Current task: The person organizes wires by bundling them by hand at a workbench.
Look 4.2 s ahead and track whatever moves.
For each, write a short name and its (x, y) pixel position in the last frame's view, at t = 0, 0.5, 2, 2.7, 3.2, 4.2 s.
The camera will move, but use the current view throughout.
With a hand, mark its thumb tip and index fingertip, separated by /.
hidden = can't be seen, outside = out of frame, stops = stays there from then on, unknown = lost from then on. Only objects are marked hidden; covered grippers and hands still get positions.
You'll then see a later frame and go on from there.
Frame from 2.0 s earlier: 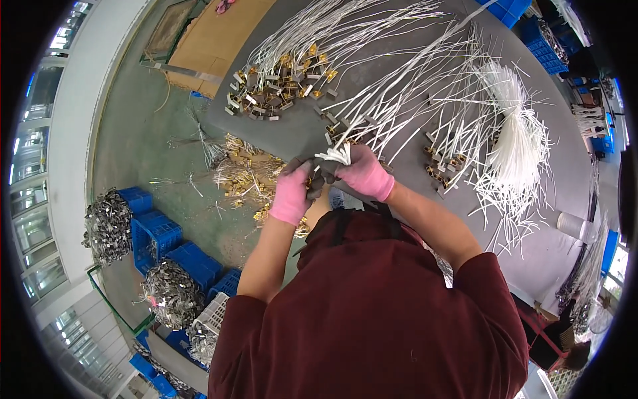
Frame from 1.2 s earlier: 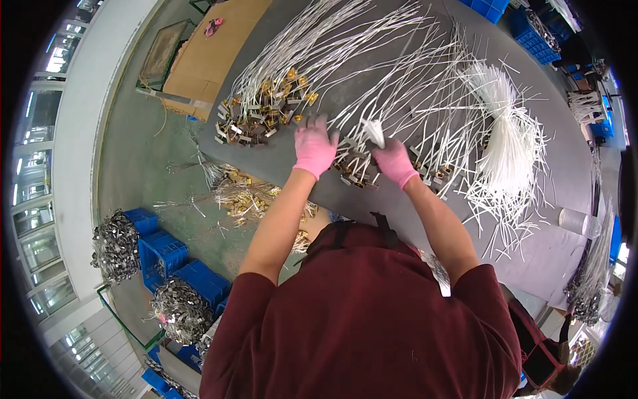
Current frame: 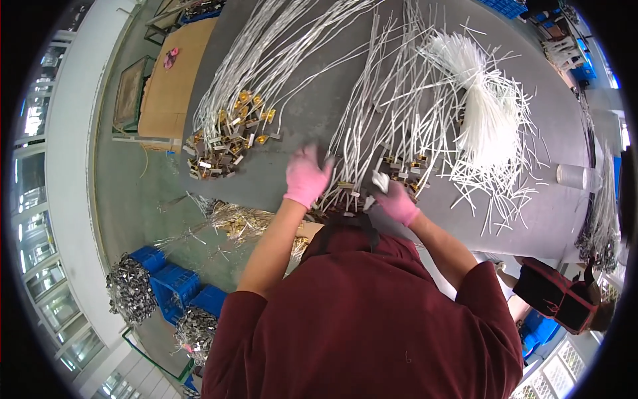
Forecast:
handful of short white sleeves: (379, 185) (380, 217) (340, 91) (310, 133) (315, 101) (292, 96)
bunch of sleeved wires with connectors: (354, 160) (340, 164) stops
white wire with connector: (314, 78) (317, 84) (287, 191) (320, 88) (324, 69) hidden
white wire with connector: hidden hidden hidden hidden (296, 54) (287, 77)
left hand: (329, 159)/(311, 148) (286, 134)/(283, 134) (259, 287)/(261, 287) (273, 150)/(269, 144) (264, 117)/(259, 117) (258, 143)/(253, 141)
right hand: (372, 193)/(371, 187) (374, 217)/(378, 200) (312, 110)/(317, 111) (302, 153)/(307, 152) (305, 114)/(315, 123) (281, 101)/(294, 103)

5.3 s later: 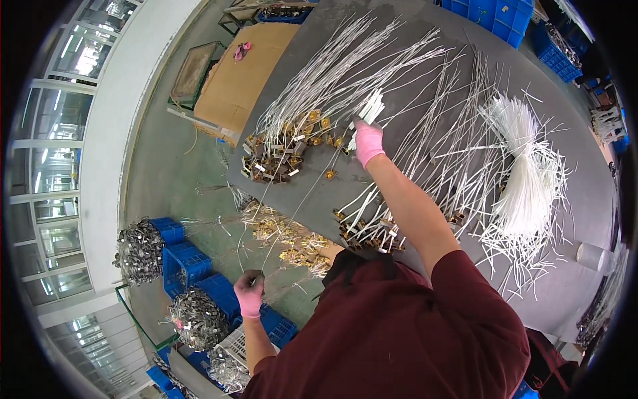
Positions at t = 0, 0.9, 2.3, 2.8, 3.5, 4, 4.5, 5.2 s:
handful of short white sleeves: (368, 114) (391, 93) (343, 131) (346, 119) (382, 89) (359, 155) (375, 132) (374, 125)
white wire with connector: (304, 199) (322, 187) (383, 118) hidden hidden hidden hidden hidden
white wire with connector: hidden hidden (309, 185) (312, 205) (317, 188) (376, 131) hidden hidden
white wire with connector: hidden hidden hidden hidden hidden hidden (387, 111) (311, 173)
left hand: (261, 277)/(261, 275) (275, 269)/(277, 268) (295, 264)/(290, 247) (286, 311)/(287, 308) (267, 269)/(277, 266) (329, 174)/(328, 169) (362, 154)/(350, 148) (267, 233)/(272, 226)
right hand: (356, 117)/(360, 119) (373, 104)/(376, 107) (331, 142)/(334, 140) (333, 124)/(334, 123) (357, 102)/(365, 102) (350, 169)/(351, 173) (372, 153)/(373, 154) (358, 126)/(362, 132)

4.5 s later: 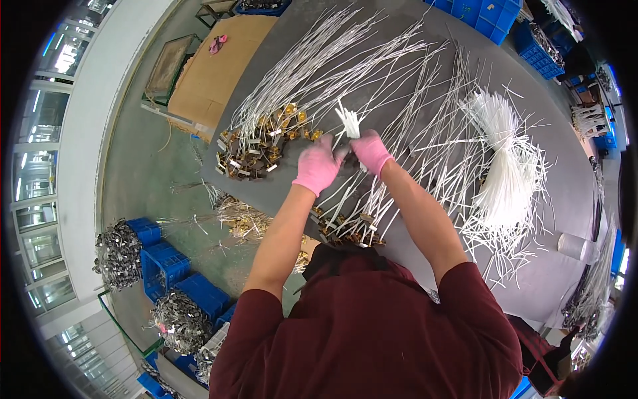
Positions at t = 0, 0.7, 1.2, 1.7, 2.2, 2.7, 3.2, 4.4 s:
handful of short white sleeves: (351, 126) (350, 119) (360, 101) (337, 116) (314, 153) (357, 122) (336, 126) (358, 97)
white wire with connector: (364, 105) (286, 170) (279, 194) (296, 174) (381, 89) (373, 96) hidden hidden
white wire with connector: hidden hidden hidden hidden hidden (340, 80) (339, 102) (295, 185)
left hand: (338, 149)/(325, 143) (243, 234)/(248, 226) (225, 285)/(228, 280) (251, 249)/(264, 240) (299, 162)/(297, 162) (318, 131)/(303, 132) (294, 156)/(290, 148) (240, 274)/(246, 277)
right hand: (348, 147)/(349, 148) (334, 121)/(337, 126) (345, 100)/(348, 102) (326, 124)/(334, 126) (309, 167)/(311, 173) (348, 133)/(354, 136) (329, 132)/(330, 134) (343, 106)/(348, 106)

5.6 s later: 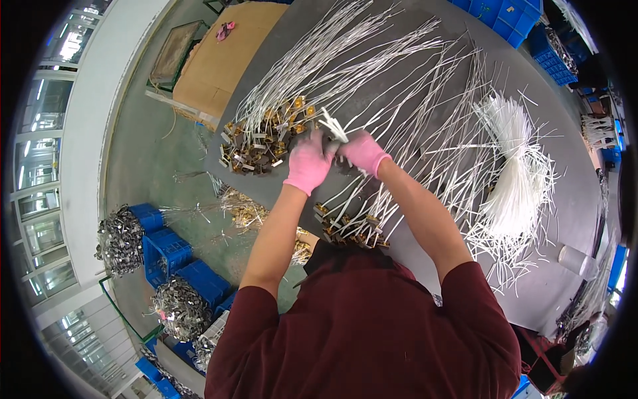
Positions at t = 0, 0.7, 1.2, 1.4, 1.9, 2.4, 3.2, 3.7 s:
handful of short white sleeves: (337, 132) (358, 115) (369, 98) (377, 94) (364, 100) (331, 129) (305, 157) (298, 136)
white wire with connector: (359, 100) (327, 131) (300, 192) (299, 188) (306, 176) (367, 97) hidden hidden
white wire with connector: hidden hidden hidden hidden hidden hidden (275, 123) (277, 197)
left hand: (329, 143)/(318, 135) (293, 183)/(293, 180) (257, 288)/(260, 286) (253, 286)/(255, 283) (264, 251)/(272, 247) (307, 153)/(292, 144) (274, 169)/(274, 167) (267, 283)/(271, 291)
right hand: (341, 149)/(344, 152) (344, 116)/(346, 121) (355, 99)/(358, 100) (361, 95)/(362, 96) (344, 112)/(350, 113) (330, 143)/(335, 151) (307, 168)/(307, 168) (282, 143)/(287, 144)

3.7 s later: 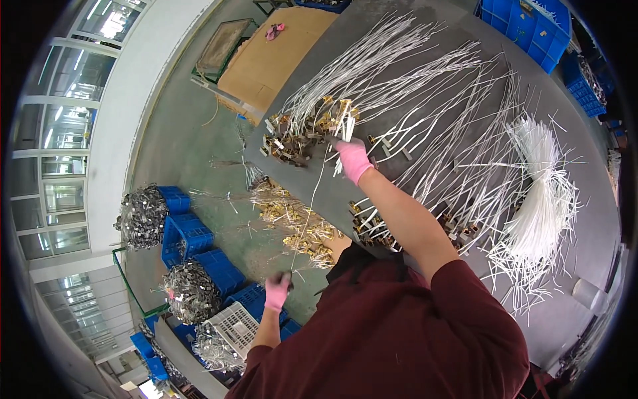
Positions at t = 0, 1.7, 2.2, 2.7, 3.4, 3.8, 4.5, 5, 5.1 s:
handful of short white sleeves: (345, 135) (380, 131) (365, 132) (388, 117) (366, 162) (384, 132) (387, 125) (452, 98) (455, 94)
white wire with connector: (316, 190) (409, 78) hidden hidden hidden hidden hidden hidden hidden
white wire with connector: hidden (358, 105) (359, 123) (355, 137) (367, 127) (368, 127) (369, 123) (358, 165) (356, 166)
left hand: (289, 273)/(290, 282) (335, 155)/(321, 153) (321, 177)/(322, 170) (310, 185)/(305, 188) (339, 176)/(336, 176) (327, 180)/(325, 182) (335, 179)/(338, 171) (293, 242)/(297, 246) (288, 247)/(294, 250)
right hand: (329, 139)/(333, 141) (375, 145)/(378, 148) (359, 162)/(352, 139) (375, 139)/(374, 126) (353, 160)/(346, 160) (370, 134)/(370, 140) (372, 123)/(368, 123) (432, 102)/(433, 103) (437, 93)/(438, 96)

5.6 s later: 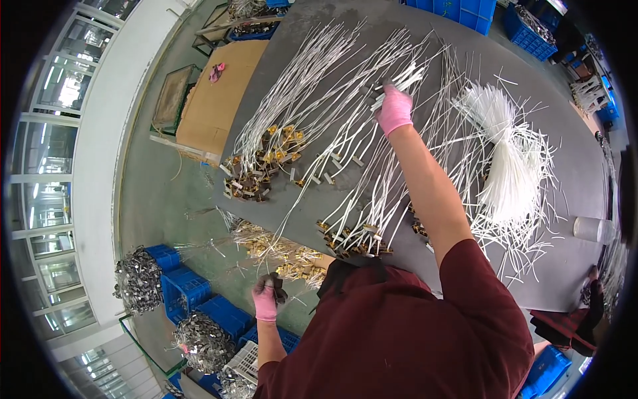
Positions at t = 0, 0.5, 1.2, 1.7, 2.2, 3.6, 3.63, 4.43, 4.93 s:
handful of short white sleeves: (401, 84) (372, 91) (378, 64) (337, 87) (326, 122) (319, 132) (319, 127) (401, 120) (380, 120)
white wire with connector: (311, 180) (305, 174) (332, 189) (335, 183) (330, 178) (354, 75) (353, 78) (322, 157) (308, 193)
left hand: (271, 279)/(276, 276) (257, 273)/(279, 259) (284, 232)/(293, 231) (286, 219)/(292, 227) (293, 214)/(294, 220) (302, 181)/(298, 183) (301, 181)/(297, 182) (273, 220)/(267, 204) (256, 275)/(253, 260)
right hand: (384, 78)/(379, 81) (354, 93)/(356, 101) (361, 71)/(362, 80) (332, 101)/(335, 103) (315, 128)/(319, 134) (315, 143)/(319, 140) (314, 143)/(318, 141) (391, 130)/(386, 121) (362, 127)/(357, 126)

